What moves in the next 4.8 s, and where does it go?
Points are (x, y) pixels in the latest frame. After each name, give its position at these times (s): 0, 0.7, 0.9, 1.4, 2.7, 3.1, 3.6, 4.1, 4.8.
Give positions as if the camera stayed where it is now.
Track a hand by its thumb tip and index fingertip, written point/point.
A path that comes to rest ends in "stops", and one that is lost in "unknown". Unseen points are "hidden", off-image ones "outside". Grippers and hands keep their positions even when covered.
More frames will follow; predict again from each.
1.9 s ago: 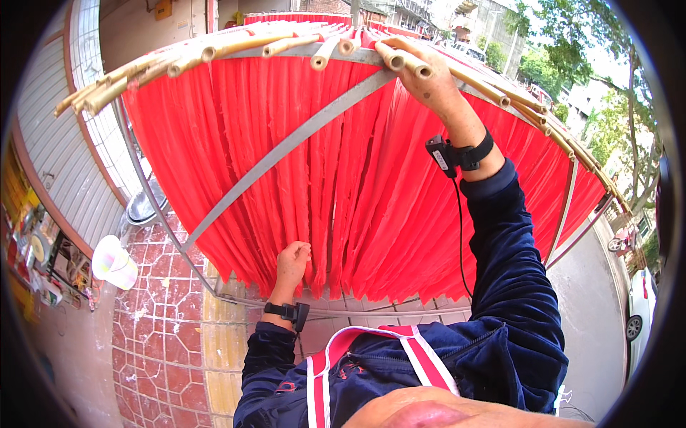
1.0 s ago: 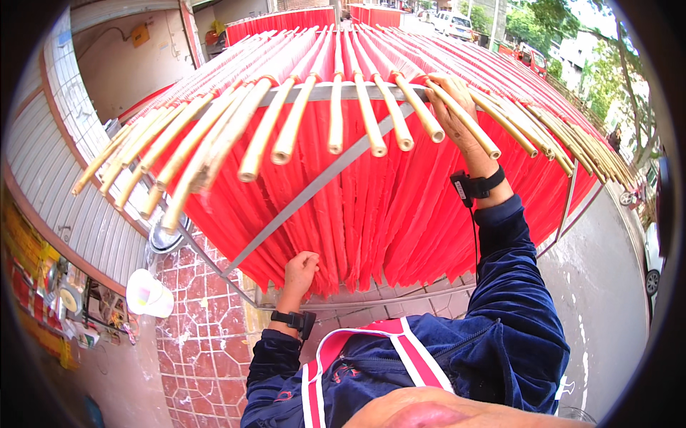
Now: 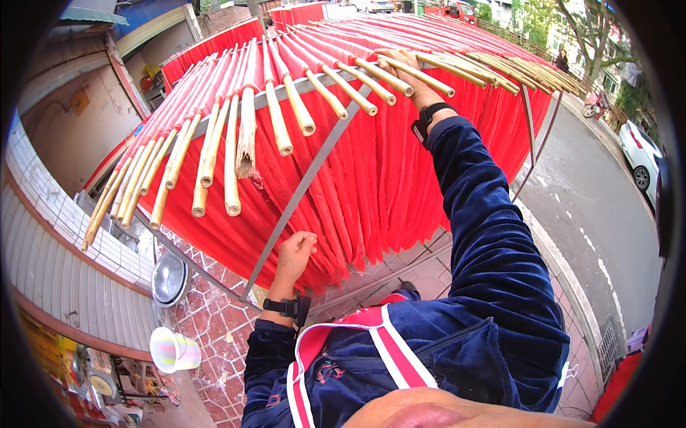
red mesh fabric sheet: hidden hidden hidden hidden (387, 154) (379, 148) (377, 144) (370, 143) (370, 169)
left hand: (310, 236)/(314, 236) (338, 231)/(342, 230) (325, 239)/(329, 239) (347, 228)/(351, 228) (364, 108)/(354, 106) (353, 109)/(356, 120) (360, 115)/(358, 127) (343, 134)/(344, 144) (366, 164)/(357, 171)
right hand: (381, 65)/(379, 61) (389, 67)/(387, 64) (387, 68)/(385, 64) (377, 63)/(375, 58) (373, 98)/(374, 95) (385, 87)/(382, 88) (376, 107)/(376, 108) (395, 113)/(390, 113) (373, 159)/(373, 160)

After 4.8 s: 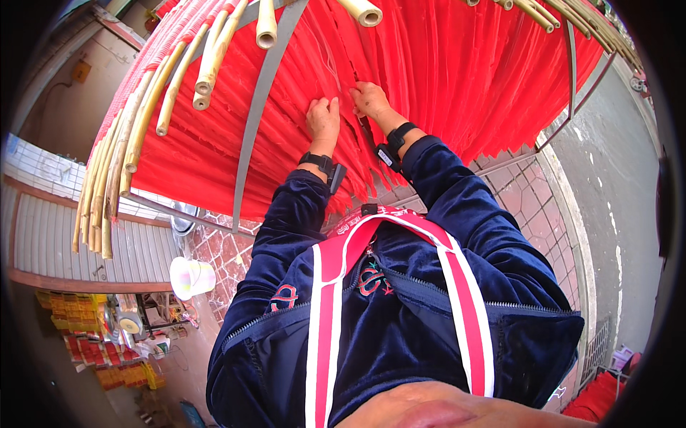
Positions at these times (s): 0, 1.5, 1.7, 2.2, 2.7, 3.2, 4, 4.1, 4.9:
bamboo pole: (357, 6) (357, 6) (357, 6) outside outside outside hidden hidden hidden
red mesh fabric sheet: (345, 102) (342, 101) (338, 98) (342, 96) (347, 97) (341, 78) (337, 100) (337, 100) (354, 110)
left hand: (336, 98)/(327, 106) (313, 120)/(310, 126) (317, 119)/(315, 126) (322, 118)/(320, 127) (324, 113)/(321, 122) (324, 69)/(319, 84) (316, 90)/(313, 97) (318, 91)/(314, 98) (335, 129)/(335, 137)
right hand: (349, 91)/(352, 89) (379, 95)/(379, 93) (364, 83)/(367, 78) outside (345, 33)/(353, 18) (350, 29)/(350, 32) (345, 105)/(355, 93) (345, 111)/(354, 98) (378, 112)/(378, 107)

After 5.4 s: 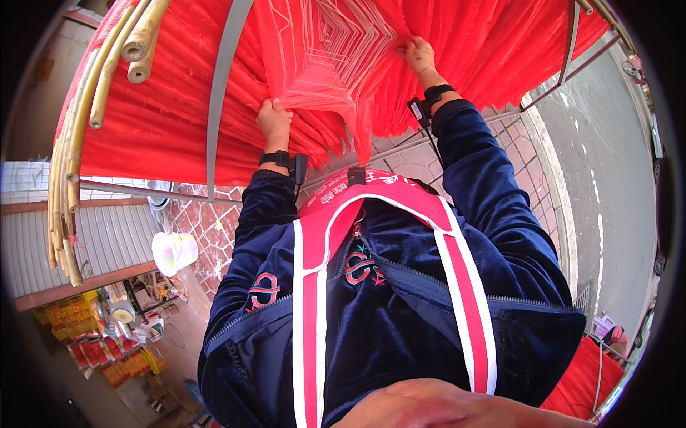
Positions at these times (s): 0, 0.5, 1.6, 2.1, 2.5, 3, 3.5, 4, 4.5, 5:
red mesh fabric sheet: (338, 59) (338, 67) (280, 58) (272, 60) (278, 70) (280, 77) (288, 78) (283, 83) (288, 84) (289, 83)
left hand: (277, 98)/(280, 105) (257, 107)/(262, 111) (294, 103)/(293, 99) (292, 101)/(291, 100) (340, 121)/(332, 127) (350, 120)/(346, 124) (313, 137)/(312, 150) (273, 155)/(272, 163) (253, 162)/(253, 175) (232, 168)/(231, 179)
right hand: (406, 40)/(401, 38) (418, 45)/(415, 44) (350, 117)/(357, 105) (352, 118)/(351, 114) (364, 124)/(363, 122) (370, 123)/(367, 120) (390, 100)/(390, 98) (424, 99)/(422, 96) (442, 101)/(439, 97) (454, 96)/(453, 92)

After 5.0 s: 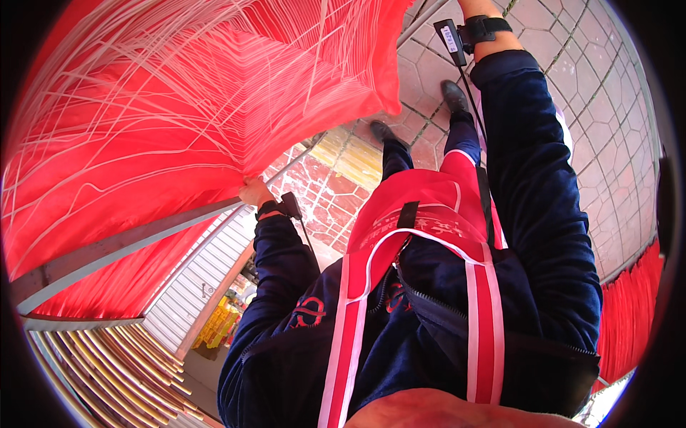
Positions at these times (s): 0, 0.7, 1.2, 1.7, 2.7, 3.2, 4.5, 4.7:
red mesh fabric sheet: (198, 96) (211, 99) (220, 107) (247, 89) (278, 75) (272, 75) (151, 128) (151, 128)
left hand: (244, 176)/(252, 182) (276, 125)/(291, 132) (281, 129)/(290, 134) (294, 106)/(300, 109) (330, 102)/(332, 105) (322, 132)/(325, 133) (351, 117)/(353, 118) (339, 112)/(341, 111)
right hand: outside (365, 24)/(365, 16) (356, 41)/(363, 26) (368, 62)/(358, 55) (411, 29)/(405, 24) (431, 24)/(428, 16) (452, 70)/(449, 70) (467, 67)/(462, 66)

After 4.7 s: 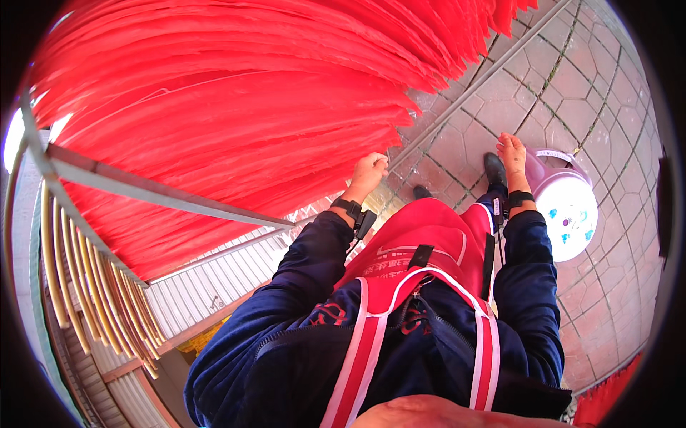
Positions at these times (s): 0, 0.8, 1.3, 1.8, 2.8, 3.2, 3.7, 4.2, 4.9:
bamboo pole: hidden (46, 276) (46, 276) (46, 276) (34, 267) hidden hidden hidden hidden
red mesh fabric sheet: (220, 107) (220, 107) (220, 107) (160, 117) (70, 334) hidden hidden hidden hidden
red mesh fabric sheet: hidden hidden (167, 158) (167, 158) (123, 236) (127, 201) (227, 85) (224, 82) (206, 89)
left hand: (385, 160)/(387, 160) (242, 128)/(246, 118) (233, 148)/(240, 136) (237, 161)/(244, 150) (100, 256)/(71, 250) (120, 191)/(106, 174) (132, 117)/(148, 107) (140, 118)/(157, 111) (107, 132)/(116, 113)
right hand: (503, 133)/(499, 133) (322, 66)/(312, 60) (29, 243)/(31, 219) unknown

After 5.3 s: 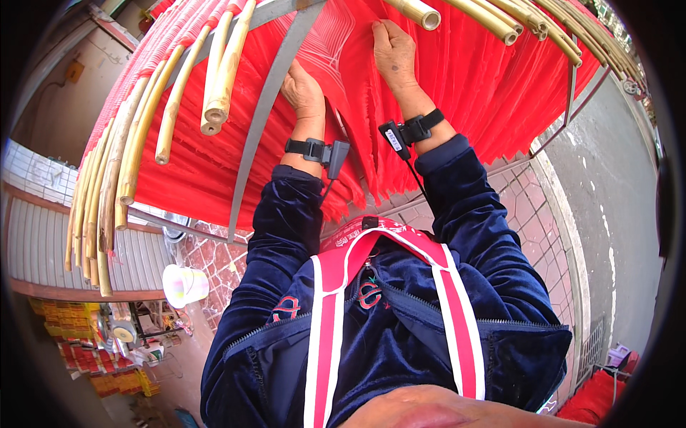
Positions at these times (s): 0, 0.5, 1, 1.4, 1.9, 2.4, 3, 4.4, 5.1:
red mesh fabric sheet: (343, 75) (335, 88) (337, 83) (335, 94) (337, 96) (339, 96) (334, 100) (347, 113) (340, 119)
left hand: (290, 54)/(282, 47) (306, 71)/(310, 79) (279, 83)/(270, 75) (304, 84)/(310, 93) (320, 95)/(319, 111) (286, 114)/(289, 120) (300, 118)/(303, 125) (275, 147)/(279, 145) (282, 156)/(288, 158)
right hand: (373, 25)/(371, 31) (344, 59)/(346, 63) (382, 53)/(378, 53) (357, 68)/(358, 69) (348, 84)/(351, 83) (393, 77)/(391, 78) (373, 90)/(374, 93) (420, 105)/(414, 103) (406, 120)/(401, 121)

